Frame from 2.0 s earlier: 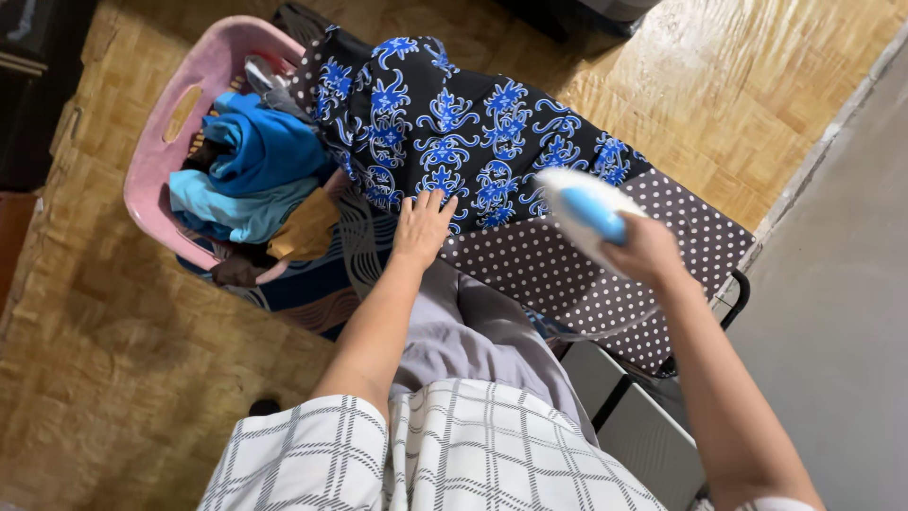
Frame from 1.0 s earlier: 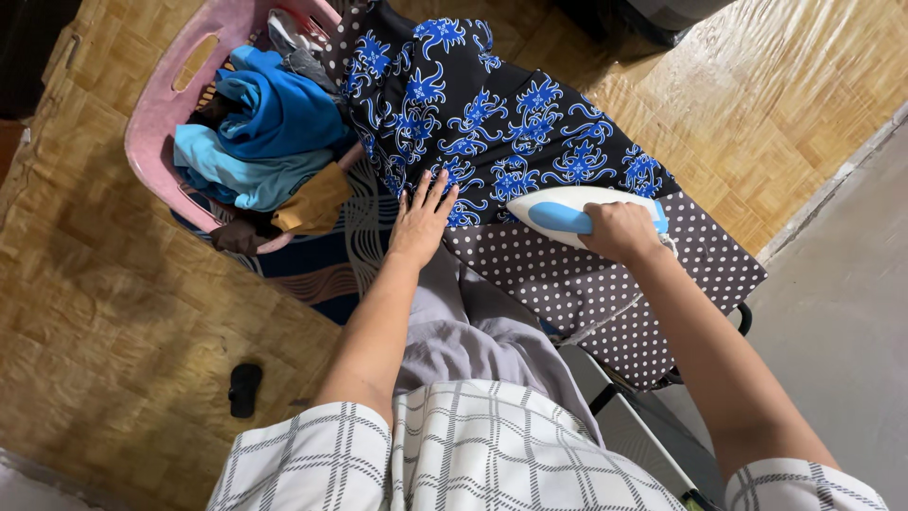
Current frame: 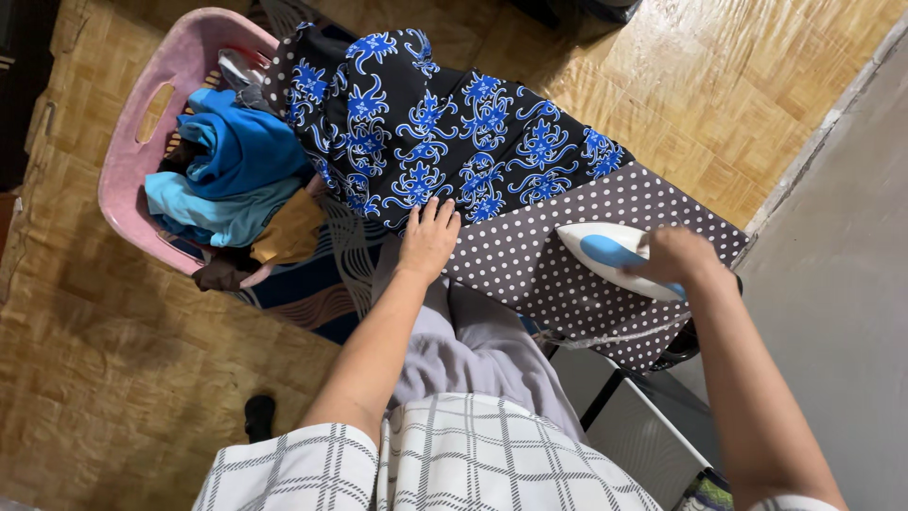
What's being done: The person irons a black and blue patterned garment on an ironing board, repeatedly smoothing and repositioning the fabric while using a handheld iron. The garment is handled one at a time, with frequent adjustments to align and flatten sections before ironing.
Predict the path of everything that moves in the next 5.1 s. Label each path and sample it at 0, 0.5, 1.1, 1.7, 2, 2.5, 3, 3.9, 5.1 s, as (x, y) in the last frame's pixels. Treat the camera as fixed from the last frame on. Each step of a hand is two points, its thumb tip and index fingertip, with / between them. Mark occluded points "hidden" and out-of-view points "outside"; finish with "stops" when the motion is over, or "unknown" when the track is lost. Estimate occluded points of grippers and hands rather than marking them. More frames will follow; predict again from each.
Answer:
white and blue clothes iron: (621, 260) (639, 277) (639, 277) (639, 277) (665, 321) (674, 347) (602, 271) (591, 286) (639, 258)
black and blue patterned garment: (440, 135) (439, 138) (477, 172) (485, 172) (486, 173) (491, 176) (506, 167) (539, 157) (533, 155)
left hand: (449, 235)/(455, 214) (458, 240)/(460, 229) (469, 293)/(464, 281) (503, 273)/(536, 263) (501, 285)/(535, 274) (506, 280)/(531, 271) (517, 281)/(549, 228) (655, 237)/(662, 240) (608, 213)/(633, 200)
right hand: (632, 263)/(642, 243) (628, 161)/(621, 157) (642, 256)/(636, 251) (627, 306)/(630, 275) (637, 334)/(635, 290) (651, 353)/(669, 343) (597, 265)/(605, 273) (569, 286)/(579, 293) (617, 256)/(627, 268)

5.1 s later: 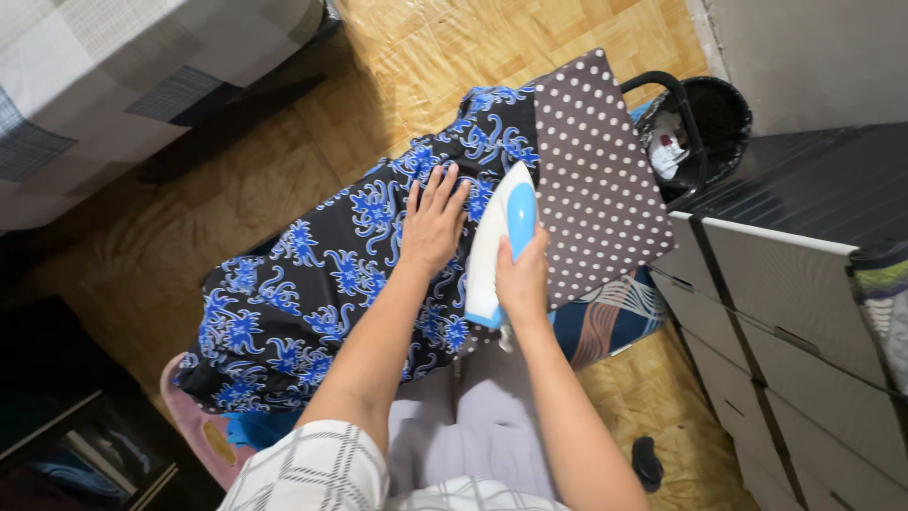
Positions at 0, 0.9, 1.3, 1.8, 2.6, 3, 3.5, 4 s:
white and blue clothes iron: (504, 241) (504, 274) (515, 210) (514, 237) (588, 205) (514, 245) (501, 214) (516, 185)
black and blue patterned garment: (362, 255) (361, 261) (361, 261) (361, 261) (367, 258) (357, 271) stops
left hand: (463, 208)/(465, 177) (470, 213)/(463, 172) (469, 212)/(462, 170) (467, 209)/(460, 168) (466, 325)/(460, 289) (456, 283)/(443, 259) (492, 267)/(456, 237) (495, 268)/(459, 235)
right hand: (505, 238)/(533, 223) (510, 274)/(537, 259) (527, 201)/(550, 190) (522, 229)/(547, 212) (593, 188)/(615, 180) (523, 244)/(543, 217) (509, 205)/(525, 160) (520, 183)/(526, 136)

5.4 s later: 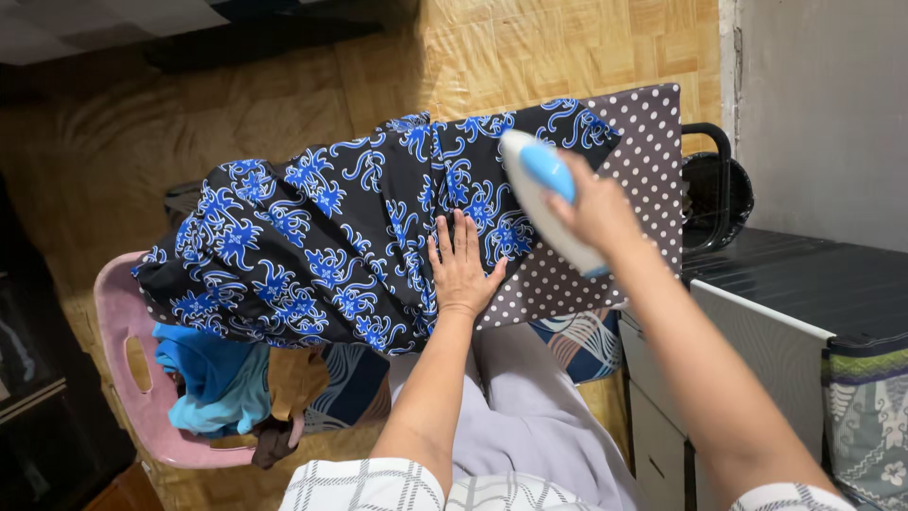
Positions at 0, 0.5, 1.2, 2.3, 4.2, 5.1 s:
white and blue clothes iron: (552, 199) (583, 185) (675, 224) (635, 231) stops
black and blue patterned garment: (372, 227) (372, 227) (369, 237) (274, 405) (117, 17) (393, 228)
left hand: (503, 262)/(465, 217) (509, 264)/(464, 215) (475, 231)/(476, 229) (432, 453)/(481, 443) outside (290, 317)/(298, 299)
right hand: (549, 195)/(564, 151) (581, 174)/(602, 146) (658, 221)/(679, 211) (444, 457)/(427, 415) (792, 156)/(872, 17) (556, 275)/(545, 269)

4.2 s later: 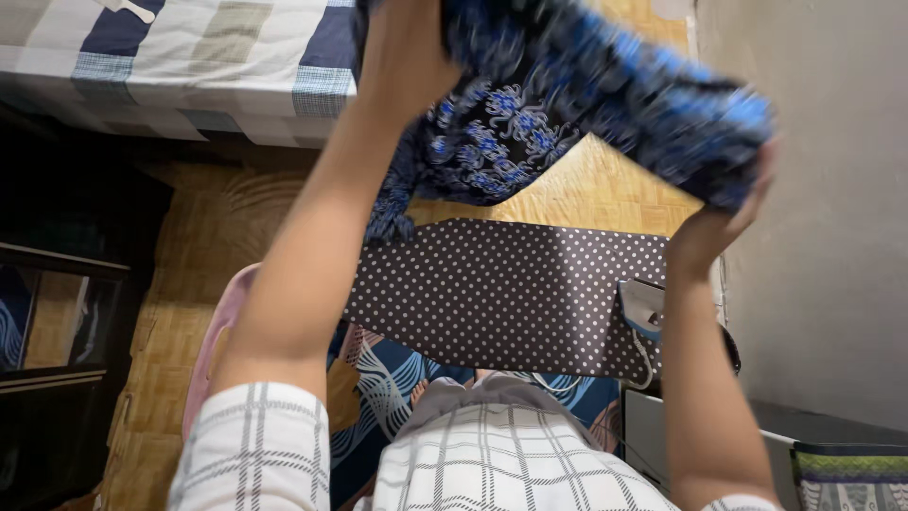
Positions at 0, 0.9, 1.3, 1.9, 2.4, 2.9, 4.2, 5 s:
white and blue clothes iron: (643, 308) (643, 308) (643, 308) (643, 308) (643, 308) (708, 274) (606, 250) (627, 276)
black and blue patterned garment: (546, 92) (482, 284) (491, 284) (502, 280) (501, 274) (510, 272) (503, 268) (503, 268)
left hand: (446, 67)/(436, 32) (384, 327)/(392, 318) (421, 328)/(420, 324) (461, 322)/(454, 267) (458, 312)/(478, 280) (507, 291)/(510, 271) (526, 306)/(506, 260) (526, 306)/(506, 260)
right hand: (749, 177)/(763, 142) (597, 351)/(589, 345) (579, 353)/(577, 343) (541, 354)/(544, 304) (611, 329)/(635, 339) (700, 313)/(708, 308) (604, 282)/(622, 289) (625, 310)/(640, 320)

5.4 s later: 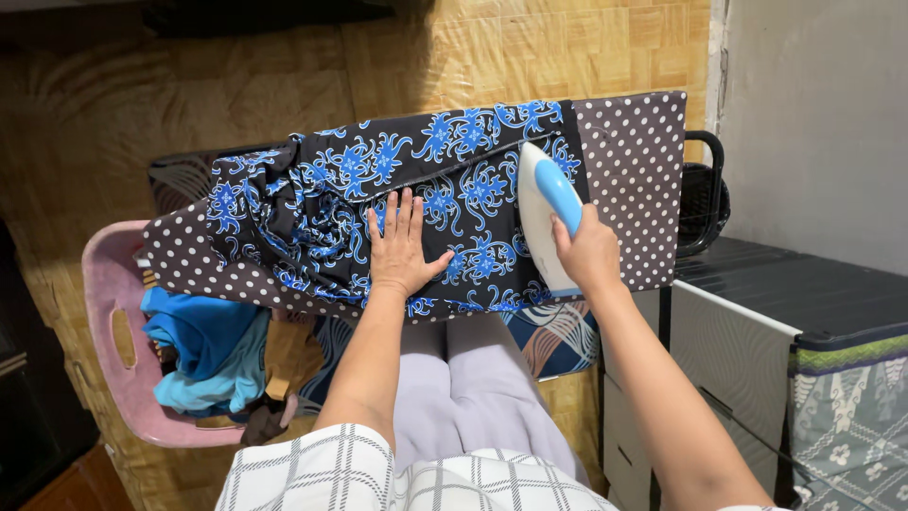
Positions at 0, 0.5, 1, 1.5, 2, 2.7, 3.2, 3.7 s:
white and blue clothes iron: (552, 217) (548, 235) (480, 207) (454, 199) (543, 179) (566, 273) (526, 290) (565, 252)
black and blue patterned garment: (404, 210) (404, 210) (404, 210) (404, 210) (404, 210) (404, 210) (408, 216) (424, 221)
left hand: (451, 256)/(414, 197) (443, 257)/(403, 204) (429, 265)/(360, 215) (432, 266)/(355, 218) (433, 268)/(357, 220) (422, 281)/(378, 237) (385, 319)/(388, 305) (416, 321)/(417, 307)
right hand: (556, 221)/(581, 224) (553, 239)/(575, 231) (496, 221)/(506, 201) (469, 210)/(477, 190) (563, 184)/(573, 173) (582, 293)/(581, 274) (542, 304)/(547, 288) (588, 262)/(601, 246)

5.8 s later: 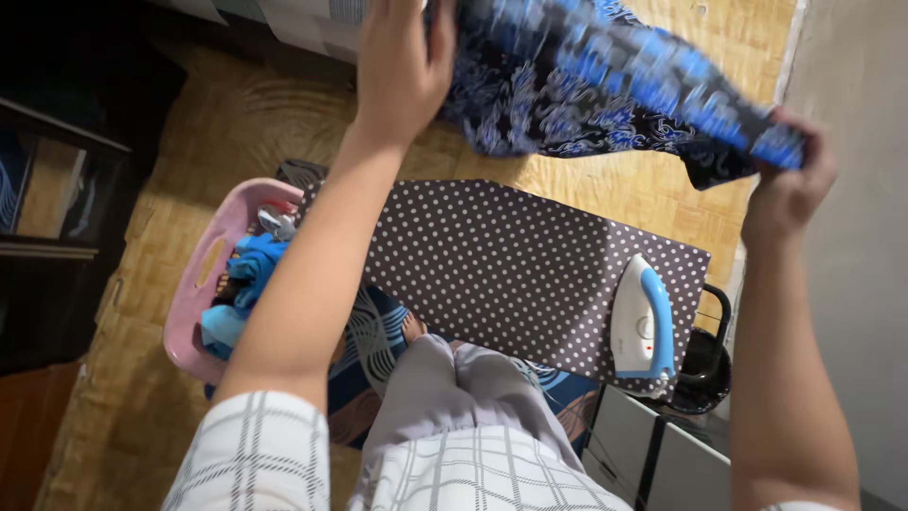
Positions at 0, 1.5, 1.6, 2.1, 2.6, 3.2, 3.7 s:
white and blue clothes iron: (643, 321) (643, 321) (643, 321) (636, 318) (675, 313) (501, 241) (526, 228)
black and blue patterned garment: (596, 85) (499, 243) (500, 243) (498, 239) (495, 239) (499, 235) (502, 237)
left hand: (432, 55)/(426, 38) (434, 281)/(435, 248) (443, 295)/(440, 251) (449, 305)/(440, 247) (451, 304)/(436, 243) (453, 300)/(420, 243) (416, 239)/(389, 226)
right hand: (776, 153)/(778, 127) (557, 356)/(569, 335) (558, 348)/(567, 334) (643, 304)/(679, 288) (677, 326)/(682, 326) (514, 255)/(520, 238) (539, 240)/(547, 230)

